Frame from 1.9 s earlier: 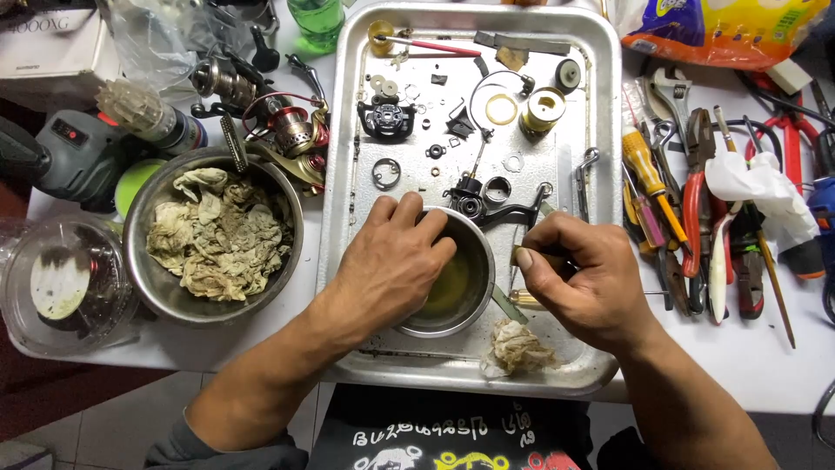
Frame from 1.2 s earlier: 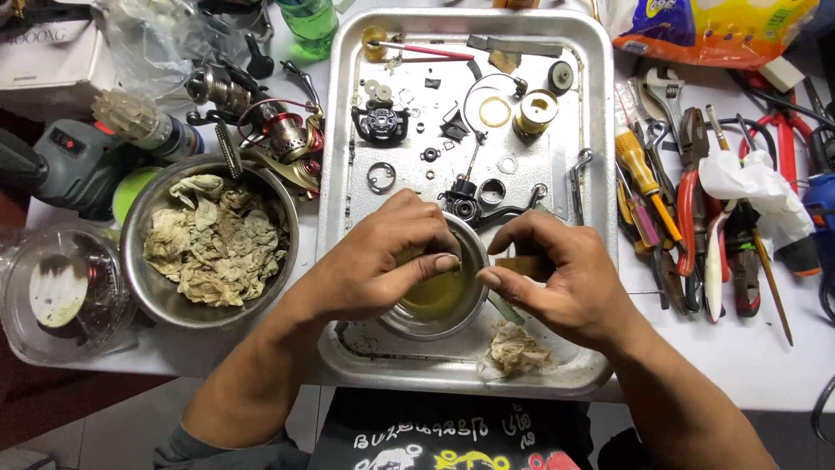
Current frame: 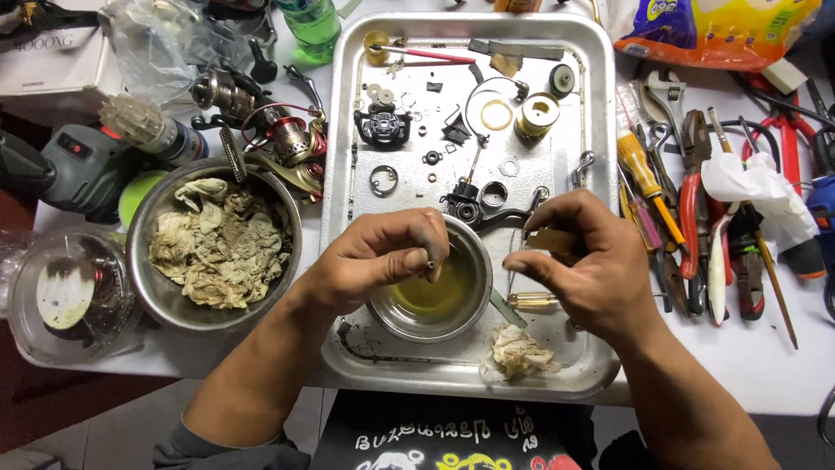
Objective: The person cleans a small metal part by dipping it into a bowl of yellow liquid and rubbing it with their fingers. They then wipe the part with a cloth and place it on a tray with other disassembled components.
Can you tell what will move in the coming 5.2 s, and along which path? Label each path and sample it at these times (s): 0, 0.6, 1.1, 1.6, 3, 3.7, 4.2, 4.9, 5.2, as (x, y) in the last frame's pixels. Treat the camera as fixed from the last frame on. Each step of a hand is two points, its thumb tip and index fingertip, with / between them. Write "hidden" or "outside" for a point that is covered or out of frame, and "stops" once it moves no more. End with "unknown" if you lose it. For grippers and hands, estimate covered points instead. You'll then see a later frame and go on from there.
small brown sandpaper piece: (552, 242) (616, 213) (588, 218) (582, 218) (512, 266) (508, 265) stops
tiny metal bushing: (429, 265) hidden hidden (408, 190) stops
left hand: (428, 255)/(434, 275) (451, 250)/(436, 241) (414, 181)/(397, 172) (413, 184)/(396, 167) (406, 231)/(414, 223) (432, 238)/(415, 242) (429, 248)/(424, 241) (461, 266)/(461, 250) (465, 272)/(453, 253)
right hand: (502, 261)/(526, 228) (576, 217)/(595, 201) (546, 225)/(566, 214) (540, 224)/(561, 217) (488, 280)/(515, 275) (484, 277)/(520, 278) (490, 278)/(506, 271) (475, 276)/(469, 270) (475, 279)/(476, 282)

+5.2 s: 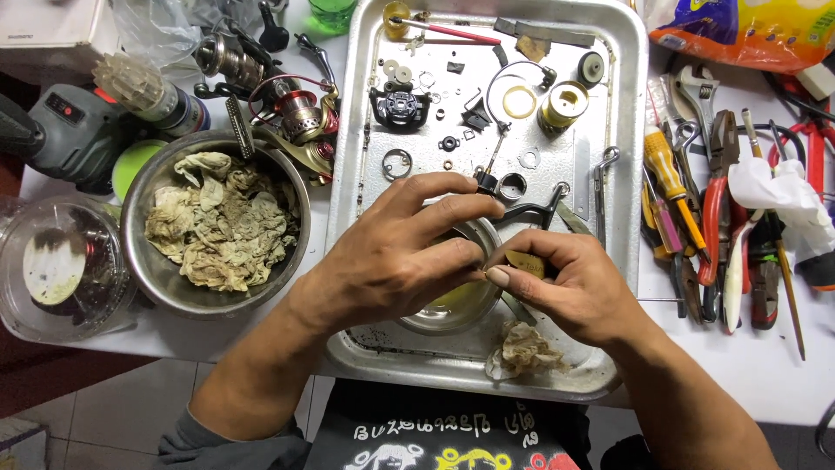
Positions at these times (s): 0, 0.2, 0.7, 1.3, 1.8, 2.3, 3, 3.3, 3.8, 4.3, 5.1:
small brown sandpaper piece: (524, 264) (525, 259) (530, 260) (519, 267) (508, 273) (506, 276) (504, 282) (504, 280) (520, 274) (504, 277) (520, 269)
tiny metal reel part: (483, 270) (482, 265) (485, 263) (487, 268) (499, 281) (496, 284) (496, 291) (497, 289) (494, 282) (496, 286) (487, 275)
left hand: (488, 269)/(475, 247) (486, 272)/(470, 252) (476, 258)/(479, 244) (472, 271)/(487, 260) (492, 281)/(503, 277) (491, 281)/(500, 280) (494, 289)/(504, 287) (495, 289)/(504, 287) (491, 276)/(502, 282) (496, 287)/(504, 286) (483, 266)/(497, 276)
right hand: (492, 275)/(491, 277) (495, 266)/(493, 269) (496, 277)/(500, 265) (530, 268)/(524, 285) (506, 269)/(513, 297) (502, 271)/(509, 297) (500, 278)/(507, 304) (499, 280)/(509, 303) (524, 270)/(527, 301) (503, 274)/(518, 303) (523, 268)/(529, 294)

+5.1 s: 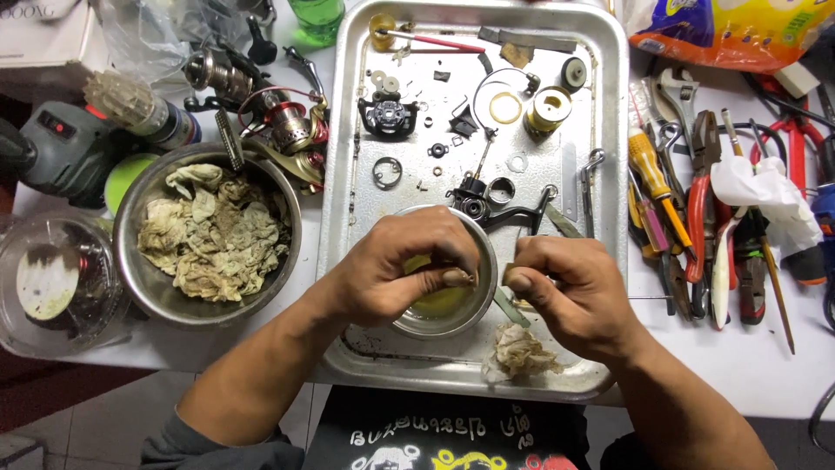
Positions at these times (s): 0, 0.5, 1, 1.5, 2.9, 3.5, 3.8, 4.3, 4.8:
small brown sandpaper piece: (508, 273) (491, 282) (487, 284) (503, 285) (489, 280) stops
tiny metal reel part: (474, 279) (484, 288) (481, 290) (481, 295) (483, 289) stops
left hand: (470, 270)/(484, 280) (481, 283)/(491, 291) (481, 283)/(486, 290) (483, 283)/(492, 295) (485, 291)/(490, 289) (484, 282)/(489, 283) (484, 282)/(489, 283) (487, 282)/(493, 280) (490, 283)/(496, 281)
right hand: (510, 271)/(518, 297) (489, 281)/(501, 302) (479, 284)/(497, 305) (502, 284)/(514, 307) (487, 281)/(507, 305) (490, 270)/(506, 297) stops

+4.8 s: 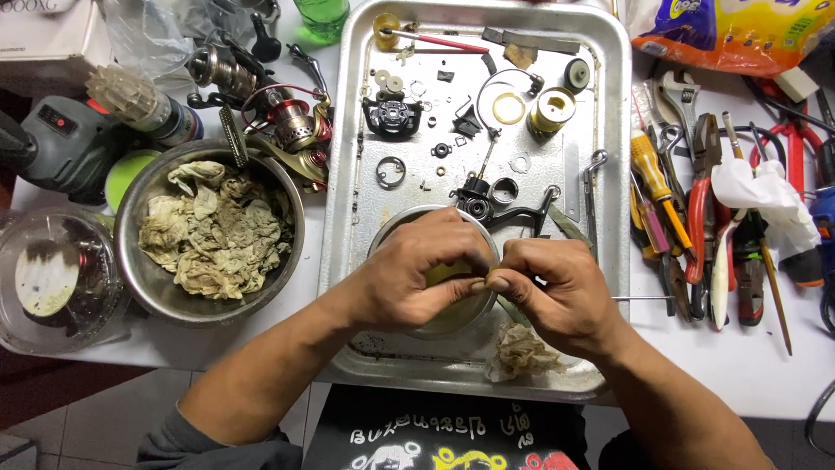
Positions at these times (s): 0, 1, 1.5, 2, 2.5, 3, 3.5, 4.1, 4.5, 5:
small brown sandpaper piece: (492, 275) (494, 275) (492, 280) (491, 282) (490, 285) (516, 272) (497, 265) stops
tiny metal reel part: (487, 283) (489, 282) (487, 285) (486, 286) (487, 286) (479, 275) (489, 266) (487, 272) (490, 257) (489, 261)
left hand: (494, 282)/(500, 280) (490, 278)/(499, 276) (489, 277)/(497, 279) (487, 280)/(489, 290) (487, 280)/(488, 292) (475, 264)/(481, 275) (484, 267)/(484, 267) (488, 273)/(490, 270) (483, 256)/(483, 251) (484, 261)/(486, 256)
right hand: (490, 269)/(507, 296) (494, 271)/(514, 296) (490, 276)/(508, 300) (485, 283)/(510, 305) (480, 289)/(508, 306) (517, 259)/(516, 284) (497, 265)/(498, 281) (494, 266)/(503, 286) (508, 256)/(502, 279) (502, 255)/(495, 260)

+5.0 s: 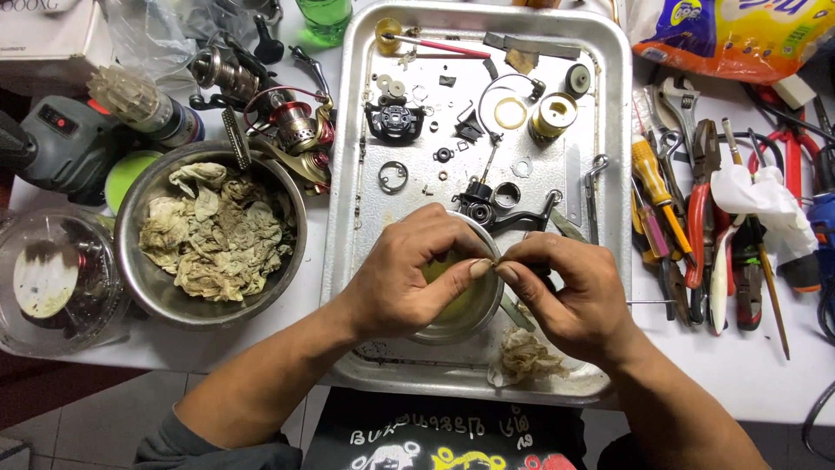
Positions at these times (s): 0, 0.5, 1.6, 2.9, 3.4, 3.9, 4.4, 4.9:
right hand: (506, 259)/(498, 264) (496, 274)/(494, 282) (501, 275)/(505, 290) (520, 255)/(520, 269) (505, 265)/(503, 281) (500, 267)/(503, 288) (501, 269)/(503, 295) (510, 263)/(512, 283)

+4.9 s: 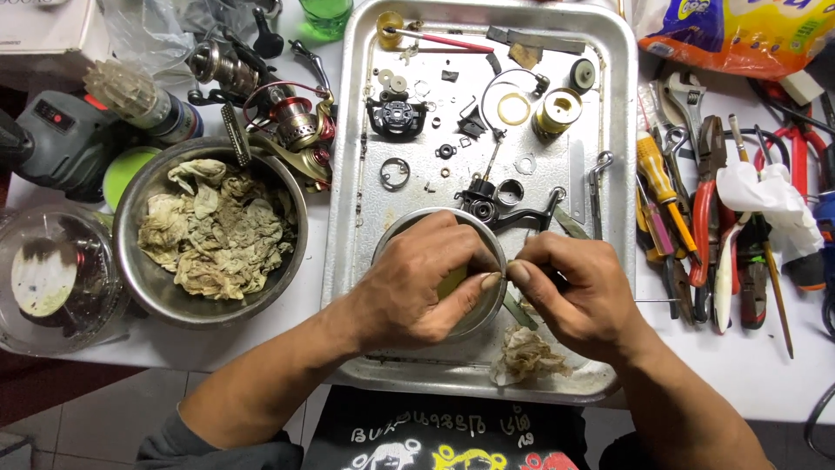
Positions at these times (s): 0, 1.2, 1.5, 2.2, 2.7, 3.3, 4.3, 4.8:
tiny metal reel part: (504, 277) (497, 272) (497, 275) (493, 255) (499, 259) stops
left hand: (492, 275)/(495, 273) (493, 272)/(490, 269) (494, 274)/(492, 271) (488, 258)/(490, 257) (492, 263)/(489, 260) (493, 266)/(491, 261) (496, 276)/(493, 270) (501, 280)/(497, 280)
right hand: (514, 262)/(516, 283) (502, 270)/(501, 285) (500, 274)/(496, 285) (520, 256)/(516, 238) (514, 265)/(520, 252) (527, 263)/(521, 259) (510, 256)/(517, 252) (518, 256)/(522, 251)

